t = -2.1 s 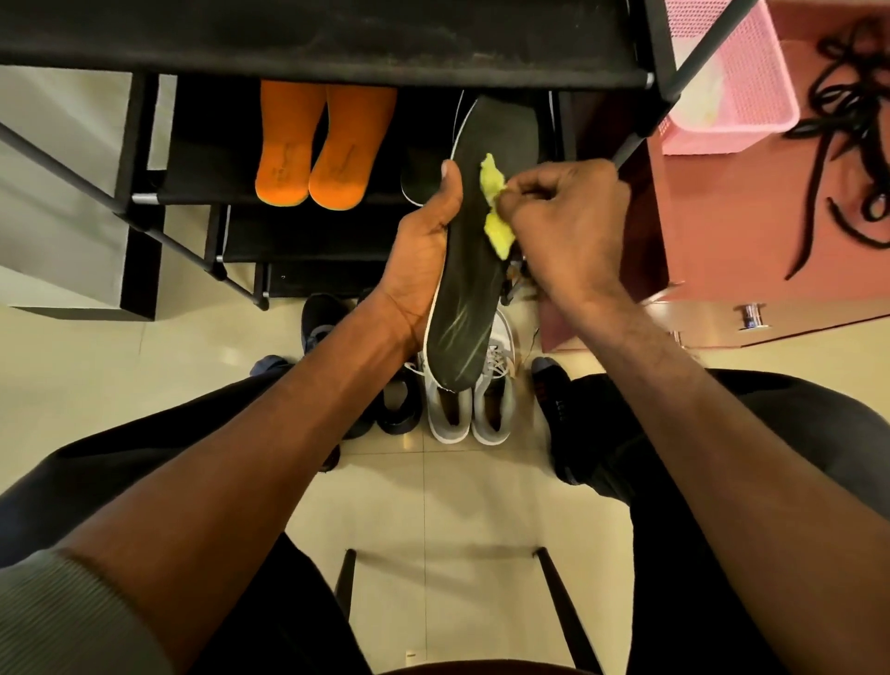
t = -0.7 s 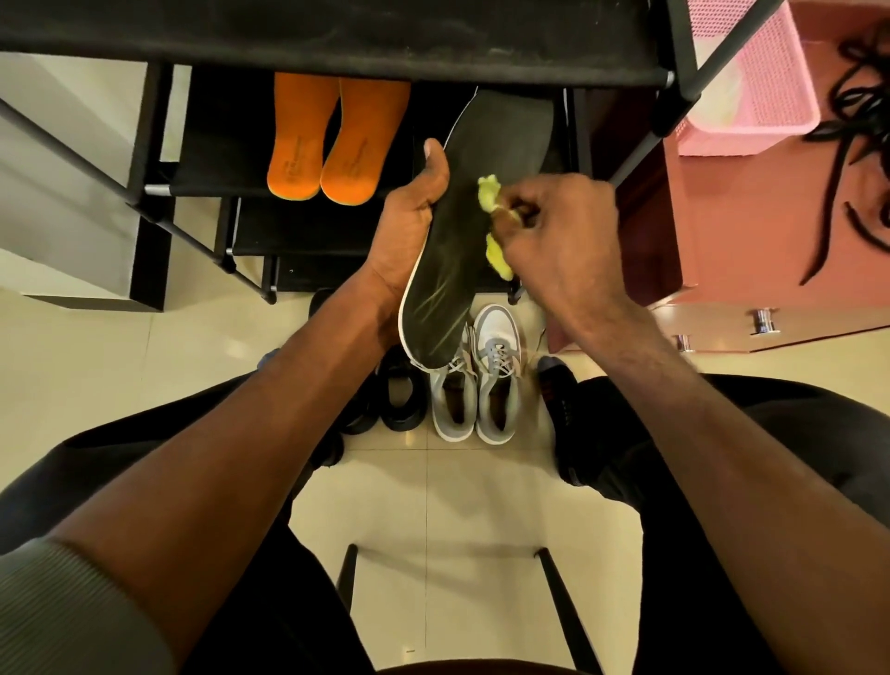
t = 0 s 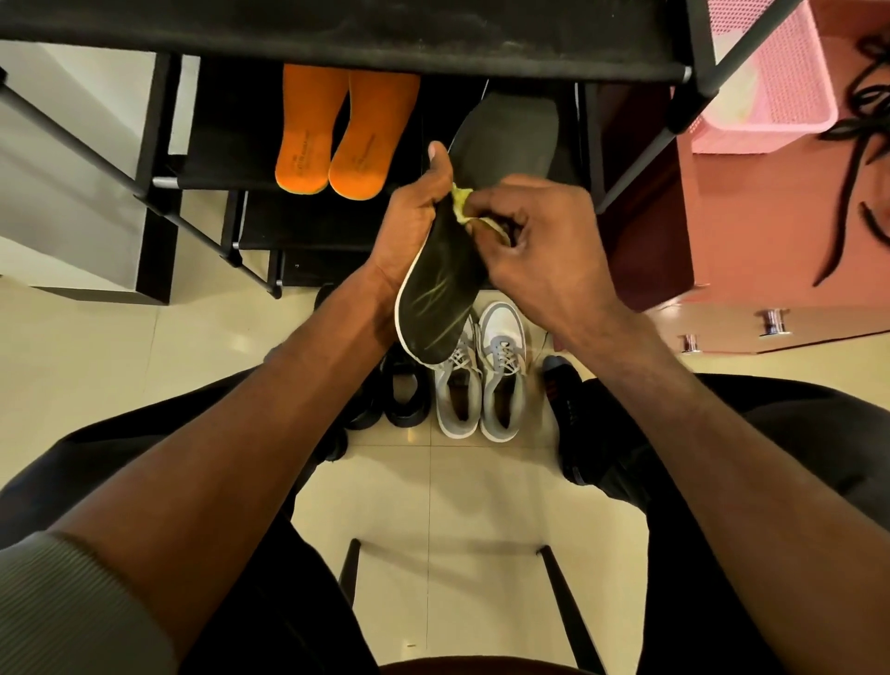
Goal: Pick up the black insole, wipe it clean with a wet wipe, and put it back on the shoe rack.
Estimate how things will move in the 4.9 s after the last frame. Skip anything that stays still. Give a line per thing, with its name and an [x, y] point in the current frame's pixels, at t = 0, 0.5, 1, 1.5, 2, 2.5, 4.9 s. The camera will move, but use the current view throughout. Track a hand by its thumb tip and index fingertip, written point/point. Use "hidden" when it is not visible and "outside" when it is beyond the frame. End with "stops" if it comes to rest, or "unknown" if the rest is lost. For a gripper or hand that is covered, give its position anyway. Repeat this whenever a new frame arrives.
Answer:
black insole: [470, 230] [489, 244] [469, 233] [505, 272] [496, 226] [466, 242] hidden
yellow wet wipe: [470, 212] [562, 161] [450, 246] [592, 158] [465, 230] [517, 217] [575, 168]
left hand: [457, 165]/[504, 202] [469, 170]/[523, 192] [452, 180]/[490, 216] [501, 195]/[547, 226] [473, 183]/[509, 230] [473, 179]/[517, 202] unknown
right hand: [473, 222]/[463, 210] [576, 179]/[560, 160] [458, 260]/[449, 241] [612, 162]/[603, 140] [478, 253]/[465, 234] [518, 224]/[517, 204] [570, 179]/[573, 149]

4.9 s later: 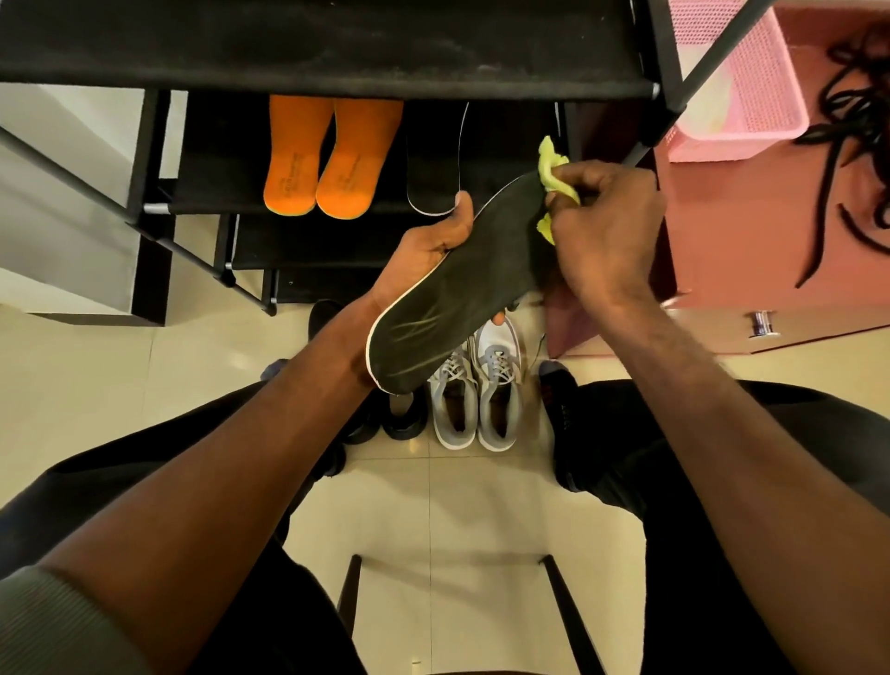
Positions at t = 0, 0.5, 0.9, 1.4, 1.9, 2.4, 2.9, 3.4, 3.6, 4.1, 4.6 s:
black insole: hidden hidden hidden [473, 234] [437, 223] [417, 213] [445, 215] [483, 208] [440, 205] [462, 208] [473, 213]
yellow wet wipe: [553, 184] [439, 251] [508, 218] [498, 224] [444, 267] [442, 271] [453, 256] [467, 241] [425, 265] [448, 248] [473, 232]
right hand: [548, 194]/[551, 165] [447, 260]/[435, 239] [516, 219]/[513, 192] [496, 216]/[500, 200] [435, 257]/[438, 245] [430, 269]/[432, 238] [442, 245]/[453, 227] [460, 232]/[456, 213] [428, 272]/[428, 245] [447, 251]/[438, 231] [493, 231]/[473, 207]

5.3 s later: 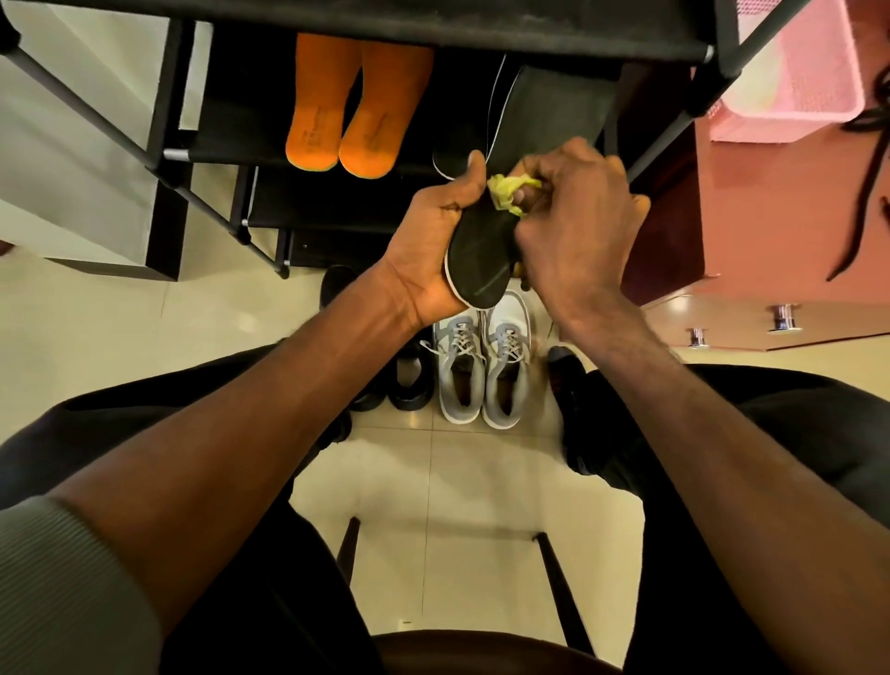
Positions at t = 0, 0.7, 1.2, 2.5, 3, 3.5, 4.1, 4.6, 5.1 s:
black insole: [521, 181] [516, 185] [480, 177] [529, 214] [465, 172] [501, 170] [436, 138] [481, 159] [480, 173]
yellow wet wipe: [509, 191] [523, 187] [439, 247] [578, 151] [435, 253] [513, 182] [459, 208] [509, 186] [492, 218]
left hand: [490, 167]/[549, 195] [482, 169]/[540, 189] [454, 139]/[513, 173] [505, 177]/[549, 174] [429, 147]/[485, 160] [480, 163]/[531, 174] [424, 131]/[479, 146] [461, 164]/[505, 171] [469, 184]/[507, 197]
right hand: [539, 195]/[514, 166] [548, 206]/[538, 165] [450, 257]/[431, 237] [571, 154]/[572, 139] [456, 275]/[428, 249] [514, 180]/[512, 165] [482, 222]/[466, 198] [524, 197]/[509, 176] [515, 228]/[498, 192]

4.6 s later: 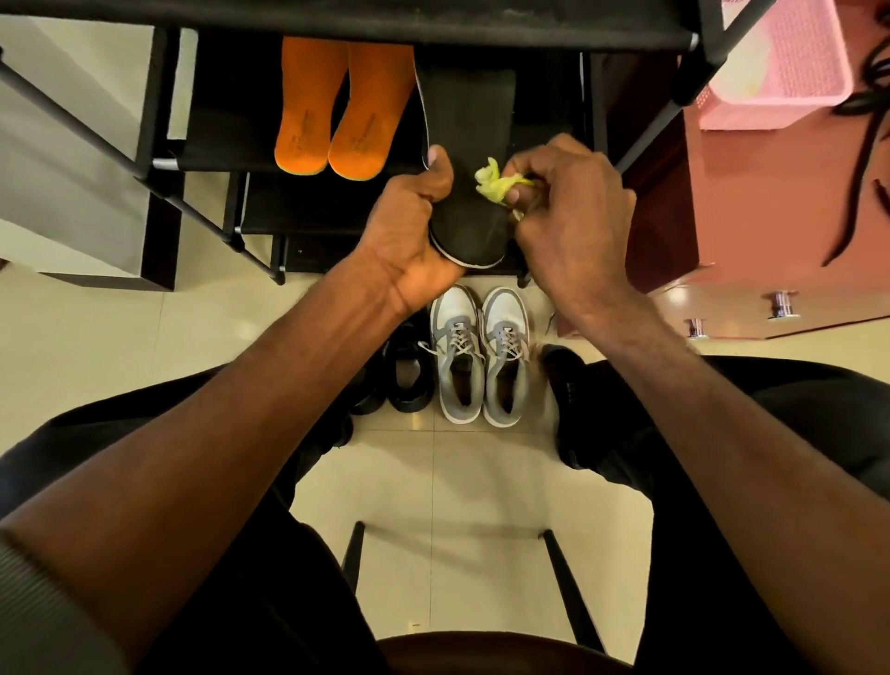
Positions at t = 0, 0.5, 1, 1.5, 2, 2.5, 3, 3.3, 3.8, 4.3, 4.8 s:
black insole: [469, 156] [469, 170] [442, 153] [484, 174] [442, 145] [521, 170] [491, 189] [508, 195] [473, 184] [521, 251] [461, 245]
yellow wet wipe: [498, 182] [482, 214] [451, 233] [515, 180] [459, 241] [532, 185] [515, 197] [529, 169] [445, 248] [512, 183] [459, 240]
left hand: [449, 162]/[494, 167] [458, 182]/[497, 193] [423, 165]/[469, 173] [477, 185]/[510, 185] [435, 170]/[463, 165] [498, 191]/[531, 189] [470, 192]/[502, 191] [475, 179]/[534, 196] [440, 175]/[485, 179] [498, 216]/[531, 210] [437, 152]/[491, 178]
right hand: [513, 192]/[498, 172] [506, 224]/[487, 188] [490, 246]/[456, 222] [532, 188]/[520, 167] [502, 261]/[473, 227] [561, 202]/[546, 175] [529, 198]/[522, 183] [536, 181]/[530, 171] [463, 268]/[446, 244] [530, 188]/[516, 172] [487, 243]/[461, 223]

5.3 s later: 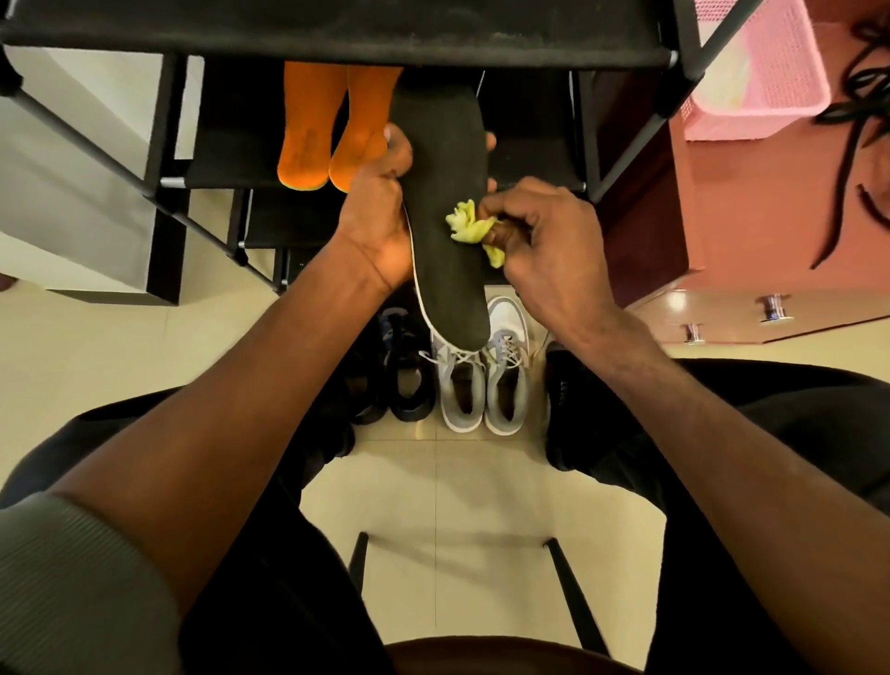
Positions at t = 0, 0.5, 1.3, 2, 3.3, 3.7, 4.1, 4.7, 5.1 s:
black insole: [446, 209] [439, 225] [456, 203] [518, 139] [516, 108] stops
yellow wet wipe: [473, 227] [466, 231] [530, 271] hidden [501, 169] [490, 174] [501, 163] [486, 175] [508, 157]
left hand: [403, 134]/[468, 154] [434, 153]/[464, 168] [427, 132]/[453, 144] [488, 184]/[488, 193] [484, 162]/[486, 156] [460, 151]/[477, 139] [487, 137]/[491, 156] [462, 182]/[475, 150] [496, 188]/[487, 184]
right hand: [493, 231]/[472, 212] [479, 224]/[468, 208] [509, 238]/[498, 263] [535, 133]/[545, 179] [517, 191]/[506, 148] [488, 181]/[495, 169] [491, 190]/[500, 166] [486, 179]/[496, 165] [510, 156]/[527, 157]

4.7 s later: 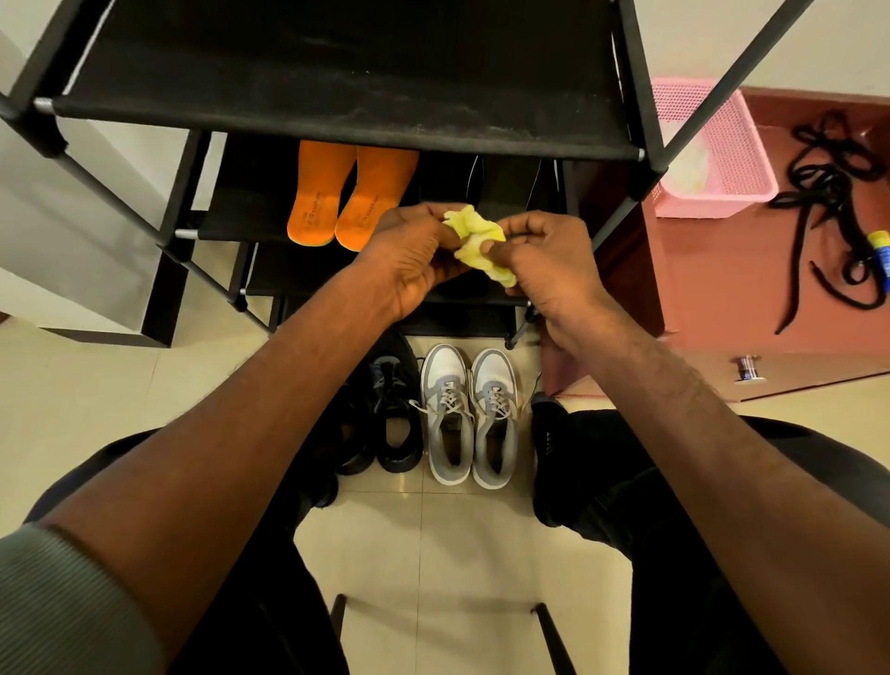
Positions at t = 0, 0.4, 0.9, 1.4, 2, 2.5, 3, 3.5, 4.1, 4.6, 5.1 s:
yellow wet wipe: [480, 242] [499, 228] [487, 244] [485, 248] [493, 237] [486, 238] [477, 226] [479, 234] [518, 246] [565, 231] [751, 222]
left hand: [458, 247]/[470, 221] [488, 254]/[480, 250] [463, 237]/[462, 236] [473, 236]/[465, 220] [463, 230]/[458, 220] [439, 232]/[447, 215] [428, 200]/[453, 208] [442, 236]/[450, 221] [489, 246]/[496, 236] [539, 257]/[537, 241] [702, 264]/[689, 236]
right hand: [479, 246]/[489, 234] [502, 227]/[517, 228] [511, 242]/[512, 226] [485, 250]/[506, 229] [524, 233]/[525, 229] [514, 241]/[517, 226] [512, 242]/[509, 207] [519, 252]/[506, 245] [560, 266]/[530, 237] [607, 234]/[601, 217] [734, 235]/[732, 237]

